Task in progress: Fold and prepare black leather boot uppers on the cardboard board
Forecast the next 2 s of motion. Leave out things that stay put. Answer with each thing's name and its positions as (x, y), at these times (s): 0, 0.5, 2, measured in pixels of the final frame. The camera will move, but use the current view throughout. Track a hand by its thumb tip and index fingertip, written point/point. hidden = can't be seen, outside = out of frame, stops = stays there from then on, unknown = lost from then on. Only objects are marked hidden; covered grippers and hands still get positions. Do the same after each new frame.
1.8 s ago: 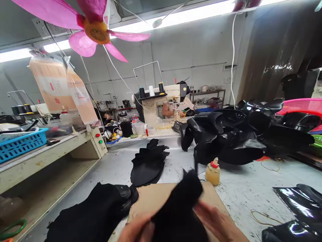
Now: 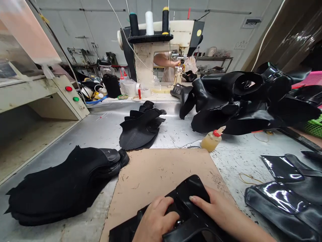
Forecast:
glossy black boot upper with buckle: (151, 225) (152, 224) outside
black leather boot side panel: (199, 212) (193, 207) (212, 229)
left hand: (185, 238)/(182, 222) (188, 241)/(177, 214) (172, 223)/(184, 199)
right hand: (191, 196)/(189, 199) (186, 190)/(184, 193) (191, 208)/(185, 192)

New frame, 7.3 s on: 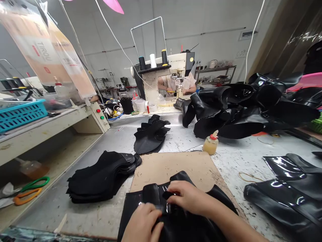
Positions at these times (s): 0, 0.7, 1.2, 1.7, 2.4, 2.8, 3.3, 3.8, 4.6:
glossy black boot upper with buckle: (148, 208) (148, 203) (152, 202) (152, 204) (157, 207) (157, 207) (156, 211) (155, 216) (153, 217)
black leather boot side panel: (204, 212) (204, 199) (211, 201) (216, 203) (214, 207) (214, 206) (215, 207) (216, 206) (213, 207)
left hand: (162, 226)/(166, 220) (164, 216)/(165, 199) (174, 214)/(177, 200) (172, 210)/(178, 202) (189, 212)/(189, 198) (191, 211)/(191, 197) (194, 215)/(194, 204) (190, 215)/(191, 208) (188, 228)/(192, 212)
right hand: (167, 202)/(167, 204) (168, 200)/(172, 207) (181, 208)/(175, 211) (181, 209)/(185, 204) (197, 186)/(202, 207) (196, 188)/(200, 204) (193, 198)/(197, 206) (194, 210)/(191, 218) (199, 223)/(191, 216)

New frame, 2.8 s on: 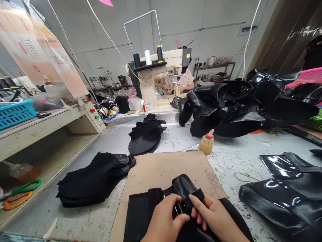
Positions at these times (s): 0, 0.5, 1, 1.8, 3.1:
glossy black boot upper with buckle: (147, 214) (146, 218) (145, 224) (142, 226) (160, 225)
black leather boot side panel: (206, 212) (207, 213) (209, 212) (204, 214) (208, 219)
left hand: (183, 217)/(183, 202) (185, 222)/(187, 209) (181, 222)/(183, 213) (178, 237)/(183, 218) (160, 213)/(161, 220)
right hand: (187, 194)/(193, 209) (185, 204)/(189, 212) (185, 217)/(182, 225) (188, 233)/(181, 225) outside/(185, 236)

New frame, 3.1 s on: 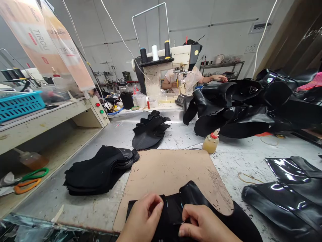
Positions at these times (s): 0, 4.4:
glossy black boot upper with buckle: (164, 216) (178, 225)
black leather boot side panel: (211, 214) (205, 206)
left hand: (164, 205)/(165, 212) (178, 235)/outside
right hand: (179, 235)/(187, 229) outside

